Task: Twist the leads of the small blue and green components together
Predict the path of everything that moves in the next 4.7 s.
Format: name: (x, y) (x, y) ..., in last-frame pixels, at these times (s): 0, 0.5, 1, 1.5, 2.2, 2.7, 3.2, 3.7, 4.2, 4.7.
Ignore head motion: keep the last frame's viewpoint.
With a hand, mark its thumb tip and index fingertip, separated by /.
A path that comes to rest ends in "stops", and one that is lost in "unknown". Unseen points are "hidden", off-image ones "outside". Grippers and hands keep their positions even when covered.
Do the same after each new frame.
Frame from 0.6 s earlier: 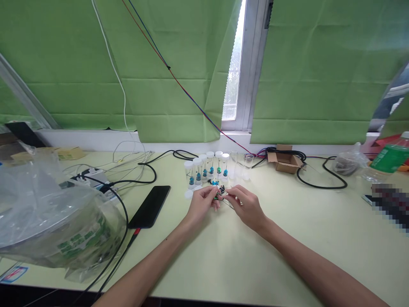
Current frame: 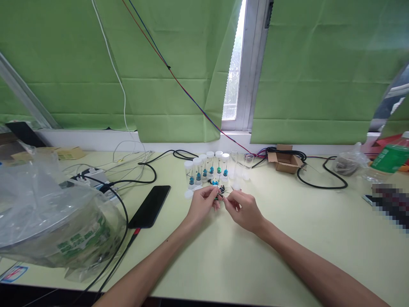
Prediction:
right hand: (226, 199)/(232, 209) (227, 197)/(220, 194) (224, 201)/(216, 201) (224, 201)/(219, 204) (227, 198)/(227, 207) (228, 197)/(224, 200) (228, 197)/(219, 195) (225, 198)/(224, 201) (226, 200)/(226, 207) (226, 198)/(223, 199)

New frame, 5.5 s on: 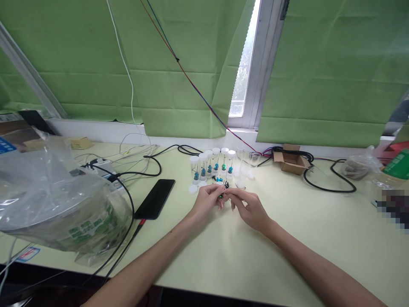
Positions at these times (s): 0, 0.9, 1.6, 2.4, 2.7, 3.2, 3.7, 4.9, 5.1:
right hand: (232, 196)/(222, 194) (228, 197)/(228, 203) (231, 194)/(231, 205) (232, 195)/(233, 208) (230, 196)/(232, 207) (230, 198)/(232, 209) (230, 199)/(230, 209) (227, 202)/(226, 212) (227, 202)/(226, 212)

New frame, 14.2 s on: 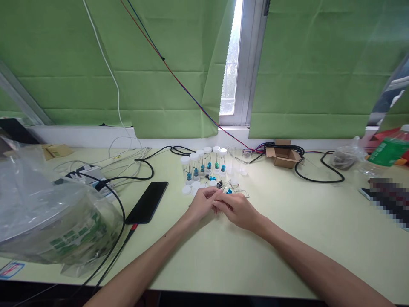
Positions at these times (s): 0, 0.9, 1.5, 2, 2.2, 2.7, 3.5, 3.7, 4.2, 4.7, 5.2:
left hand: (224, 194)/(224, 203) (225, 196)/(222, 204) (226, 195)/(223, 204) (224, 197)/(223, 204) (224, 197)/(223, 204) (224, 200)/(223, 205) stops

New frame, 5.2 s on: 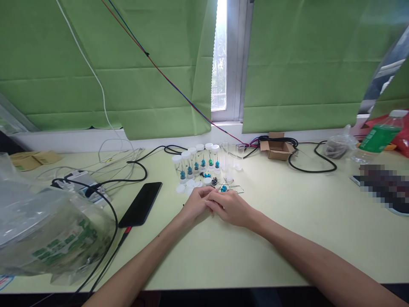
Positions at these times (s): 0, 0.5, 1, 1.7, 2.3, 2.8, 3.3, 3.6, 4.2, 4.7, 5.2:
left hand: (217, 199)/(218, 202) (216, 200)/(218, 201) (220, 197)/(218, 202) (218, 189)/(217, 200) (217, 185)/(218, 200) (215, 184)/(217, 196) (213, 182)/(214, 191) stops
right hand: (209, 202)/(213, 211) (209, 201)/(215, 210) (208, 202)/(214, 212) (210, 200)/(214, 209) (210, 198)/(215, 209) (211, 196)/(213, 206) (213, 190)/(213, 192) (215, 186)/(219, 194) (215, 189)/(221, 198) (216, 188)/(225, 198) (215, 187)/(224, 198)

